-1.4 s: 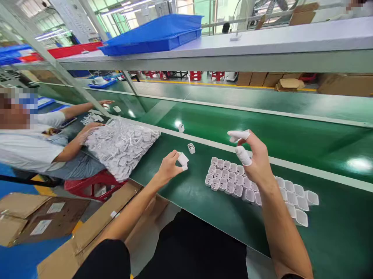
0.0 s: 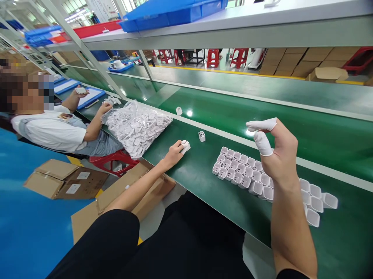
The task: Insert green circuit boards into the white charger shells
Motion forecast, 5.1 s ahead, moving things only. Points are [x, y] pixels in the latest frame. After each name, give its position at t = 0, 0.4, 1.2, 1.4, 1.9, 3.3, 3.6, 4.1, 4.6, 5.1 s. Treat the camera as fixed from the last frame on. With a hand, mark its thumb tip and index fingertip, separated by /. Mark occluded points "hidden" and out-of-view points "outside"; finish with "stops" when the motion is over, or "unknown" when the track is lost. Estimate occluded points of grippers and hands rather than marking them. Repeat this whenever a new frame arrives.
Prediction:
white charger shell: [185, 146] [194, 152] [203, 159] [203, 159] [202, 160] [187, 153] [190, 154] [194, 158] [190, 155] [190, 157]
left hand: [188, 147]/[185, 149] [187, 147]/[191, 146] [198, 152]/[201, 151] [196, 152]/[200, 151] [196, 152]/[200, 151] [190, 153]/[185, 157] [186, 151]/[189, 149] [189, 152]/[193, 150] [194, 157]/[192, 155] [191, 160]/[193, 158]
right hand: [254, 132]/[247, 126] [266, 130]/[255, 125] [209, 165]/[203, 155] [208, 165]/[204, 156] [207, 165]/[206, 157] [225, 150]/[223, 140] [229, 150]/[229, 137] [234, 149]/[234, 139] [230, 149]/[229, 140] [227, 148]/[226, 140]

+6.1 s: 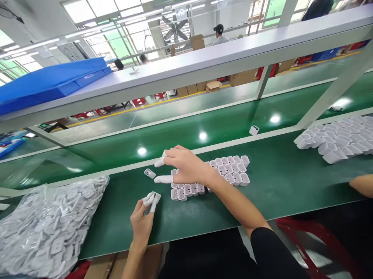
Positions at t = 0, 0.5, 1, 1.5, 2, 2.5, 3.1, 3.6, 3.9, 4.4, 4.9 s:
white charger shell: [154, 198] [154, 198] [140, 155] [146, 143] [138, 143] [140, 143] [147, 148] [159, 154] [155, 149] [154, 151] [157, 160]
green circuit board: hidden hidden hidden hidden hidden hidden hidden hidden hidden [163, 146] [156, 160]
left hand: [153, 202]/[154, 197] [156, 204]/[154, 197] [132, 158]/[131, 151] [134, 147]/[139, 136] [126, 145]/[133, 135] [128, 145]/[134, 135] [153, 152]/[144, 145] [166, 158]/[155, 152] [161, 154]/[152, 145] [153, 162]/[145, 153] [160, 168]/[159, 154]
right hand: [156, 180]/[159, 169] [157, 177]/[161, 166] [163, 169]/[153, 143] [161, 174]/[149, 151] [161, 178]/[147, 160] [160, 178]/[146, 164] [163, 160]/[158, 142] [160, 159]/[166, 143] [160, 147]/[160, 143] [160, 152]/[164, 138] [162, 169]/[151, 154]

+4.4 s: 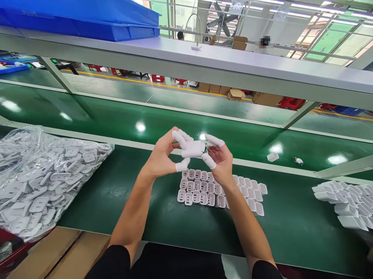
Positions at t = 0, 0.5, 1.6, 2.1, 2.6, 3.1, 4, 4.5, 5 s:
white charger shell: [194, 149] [197, 162] [193, 173] [188, 176] [189, 176] [191, 175] [194, 161] [175, 240] [148, 241]
green circuit board: [205, 147] [205, 166] [224, 181] [204, 183] [201, 183] [200, 181] [193, 158] hidden hidden
left hand: [188, 161]/[185, 149] [195, 171]/[205, 158] [191, 168]/[201, 166] [199, 166]/[198, 168] [199, 164]/[198, 168] [198, 163]/[198, 167] [187, 138]/[197, 150] unknown
right hand: [201, 154]/[204, 138] [202, 177]/[209, 159] [216, 192]/[227, 166] [198, 192]/[203, 167] [202, 190]/[205, 169] [199, 187]/[202, 168] [204, 172]/[198, 176] [185, 247]/[188, 219] [153, 256]/[154, 222]

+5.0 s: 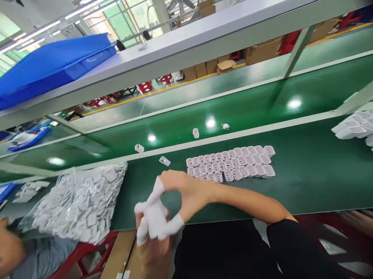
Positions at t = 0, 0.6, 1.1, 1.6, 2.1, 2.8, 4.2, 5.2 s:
white charger shell: [156, 219] [157, 198] [161, 196] [159, 197] [159, 197] [156, 147] [114, 148] [114, 148]
white charger shell: [196, 133] [196, 133] [196, 133] [196, 133] [196, 133] hidden [132, 142] [181, 149]
green circuit board: [225, 126] [225, 126] [225, 126] [225, 126] [225, 126] [225, 126] [177, 137] [206, 151]
right hand: [162, 228]/[157, 206] [157, 194]/[157, 185] [156, 193]/[157, 186] [154, 194]/[155, 188] [154, 189]/[157, 187] [183, 138]/[177, 141] [170, 140]/[171, 134] [167, 165]/[161, 143]

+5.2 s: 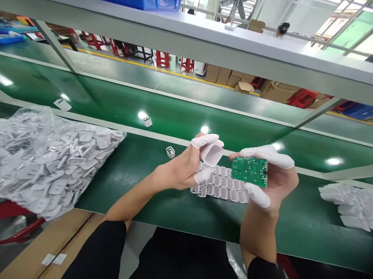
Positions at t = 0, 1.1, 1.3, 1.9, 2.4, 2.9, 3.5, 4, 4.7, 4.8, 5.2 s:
white charger shell: [212, 154] [218, 156] [219, 156] [221, 158] [219, 146] [226, 155] [229, 150] [242, 155] [238, 154] [235, 156] [176, 120]
green circuit board: [249, 171] [227, 171] [226, 171] [223, 169] [211, 147] hidden hidden hidden hidden hidden hidden
left hand: [211, 168]/[220, 143] [211, 165]/[228, 145] [211, 165]/[227, 144] [212, 164]/[227, 145] [219, 168]/[213, 134] [216, 187]/[221, 143] [219, 169]/[214, 152] [223, 168]/[212, 164] [224, 172]/[218, 151] [223, 173]/[217, 153] [175, 127]/[168, 120]
right hand: [238, 181]/[260, 158] [215, 184]/[238, 157] [214, 183]/[241, 159] [214, 178]/[235, 156] [214, 167]/[228, 146] [210, 173]/[223, 147] [231, 156]/[219, 151] [219, 152]/[220, 155] [226, 153]/[224, 151] [224, 155]/[222, 150] [249, 146]/[235, 135]

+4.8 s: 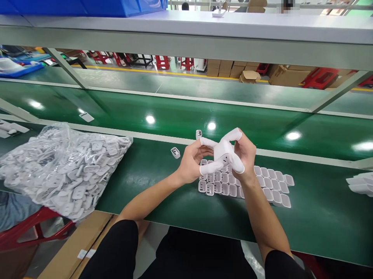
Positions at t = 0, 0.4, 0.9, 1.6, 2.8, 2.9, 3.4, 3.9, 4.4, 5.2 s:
white charger shell: [224, 153] [170, 121] [162, 128] [149, 126] stops
white charger shell: [175, 153] [175, 153] [175, 153] [174, 155] [222, 152] [217, 152] [214, 151] [216, 162] [212, 165] [206, 163]
green circuit board: hidden hidden hidden hidden [227, 151] [230, 150] [241, 150] [228, 159] [227, 164] [220, 171]
left hand: [224, 170]/[217, 150] [177, 127]/[170, 122] [167, 132]/[166, 130] [180, 158]/[175, 150] [215, 152]/[227, 138] [216, 153]/[227, 137] [223, 161]/[226, 138] [238, 172]/[229, 147] [234, 185]/[227, 153] [221, 156]/[223, 153]
right hand: [223, 152]/[222, 146] [249, 140]/[234, 130] [249, 137]/[234, 130] [252, 140]/[235, 132] [233, 158]/[236, 161] [243, 156]/[244, 160] [255, 153]/[257, 158] [244, 155]/[244, 160] [225, 174]/[228, 151] [216, 182]/[225, 159]

